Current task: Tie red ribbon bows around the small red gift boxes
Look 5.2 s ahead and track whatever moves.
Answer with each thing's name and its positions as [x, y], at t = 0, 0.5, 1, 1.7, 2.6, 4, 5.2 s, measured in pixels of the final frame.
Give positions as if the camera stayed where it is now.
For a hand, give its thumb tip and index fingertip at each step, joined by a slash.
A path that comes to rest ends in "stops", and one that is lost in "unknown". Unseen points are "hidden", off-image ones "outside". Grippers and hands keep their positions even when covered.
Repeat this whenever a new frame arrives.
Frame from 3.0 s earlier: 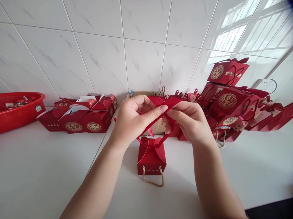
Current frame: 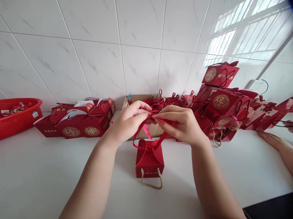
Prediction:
red satin ribbon: [152, 117] [154, 118] [150, 136] [151, 151] [149, 154] [151, 152] [152, 152]
left hand: [150, 112]/[153, 112] [138, 117]/[143, 106] [111, 129]/[114, 126] [96, 157]/[94, 161] [146, 149]/[146, 141] [148, 153]/[149, 145] [144, 155]/[141, 153]
right hand: [161, 121]/[151, 120] [177, 118]/[172, 115] [188, 135]/[183, 135] [198, 155]/[200, 162] [153, 164]/[148, 143] [155, 161]/[153, 152] [162, 152]/[170, 160]

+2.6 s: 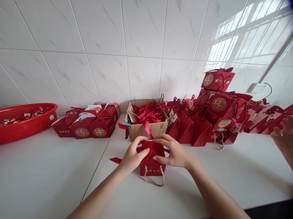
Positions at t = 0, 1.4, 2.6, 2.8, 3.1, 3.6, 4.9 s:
red satin ribbon: [152, 151] [153, 150] [154, 151] [154, 151] [154, 151] [154, 151] [154, 144]
left hand: [149, 148]/[149, 140] [150, 151]/[151, 144] [147, 153]/[144, 152] [148, 154]/[142, 159] [147, 156]/[138, 160] [147, 156]/[142, 157] [151, 138]/[148, 139]
right hand: [154, 161]/[150, 142] [156, 158]/[154, 150] [163, 151]/[170, 159] [163, 151]/[171, 159] [165, 151]/[172, 160] [170, 150]/[171, 158] [158, 145]/[157, 147]

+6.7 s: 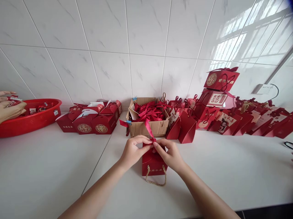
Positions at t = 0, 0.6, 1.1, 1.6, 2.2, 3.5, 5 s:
small red gift box with gold rope handle: [154, 160] [154, 160] [154, 160] [153, 162] [152, 163] [153, 170] [150, 167]
red satin ribbon: [153, 142] [153, 143] [153, 145] [152, 147] [155, 149] [155, 157] [151, 160]
left hand: [152, 145]/[152, 145] [153, 145]/[152, 146] [153, 146]/[152, 145] [152, 144]/[153, 143] [153, 148]/[152, 150] [154, 152]/[156, 151] [148, 157]/[148, 152]
right hand: [155, 144]/[154, 149] [159, 146]/[154, 145] [156, 146]/[153, 147] [153, 146]/[152, 155] [155, 145]/[152, 152] [162, 152]/[158, 154] [162, 159]/[149, 166]

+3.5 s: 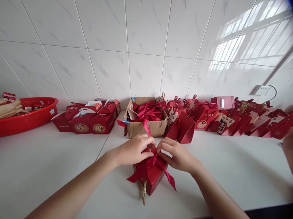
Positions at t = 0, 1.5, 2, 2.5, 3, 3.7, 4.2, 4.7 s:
red satin ribbon: [153, 158] [149, 161] [149, 162] [150, 160] [149, 161] [151, 160] [158, 158] [158, 156]
left hand: [152, 153]/[154, 152] [146, 159]/[146, 154] [150, 161]/[149, 159] [151, 156]/[150, 157] [154, 157]/[145, 152] [156, 151]/[144, 154] [157, 154]/[142, 154] [157, 154]/[142, 154]
right hand: [160, 153]/[156, 155] [160, 161]/[147, 167] [160, 162]/[147, 166] [160, 161]/[148, 166] [161, 159]/[147, 166] [160, 158]/[149, 167] [164, 153]/[165, 154] [168, 148]/[171, 148]

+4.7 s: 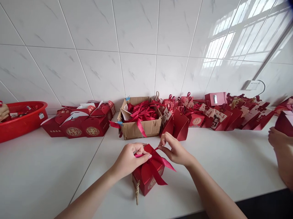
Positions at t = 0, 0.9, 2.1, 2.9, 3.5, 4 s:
small red gift box with gold rope handle: [148, 171] [147, 172] [139, 161] stops
red satin ribbon: [152, 156] [153, 157] [143, 148] [144, 148] stops
left hand: [151, 154]/[135, 155] [150, 155]/[133, 157] [143, 147]/[128, 151] [143, 148]/[136, 153] [143, 148]/[134, 154] [143, 148]/[128, 152]
right hand: [162, 147]/[164, 147] [157, 144]/[156, 147] [150, 164]/[144, 169] [155, 142]/[155, 134] [153, 147]/[159, 151] [151, 157]/[162, 164]

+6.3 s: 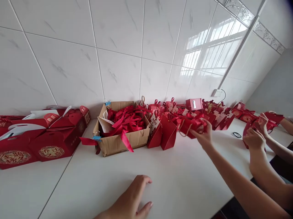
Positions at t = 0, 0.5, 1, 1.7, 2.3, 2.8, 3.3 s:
white card with red print: [105, 125] [105, 125] [105, 125] [106, 126] [121, 97] [131, 102] [140, 107]
left hand: [148, 204]/[153, 185] [141, 205]/[151, 185] [144, 211]/[152, 195] [151, 214]/[153, 201] [153, 207]/[153, 201] [154, 213]/[153, 201] [151, 214]/[153, 201]

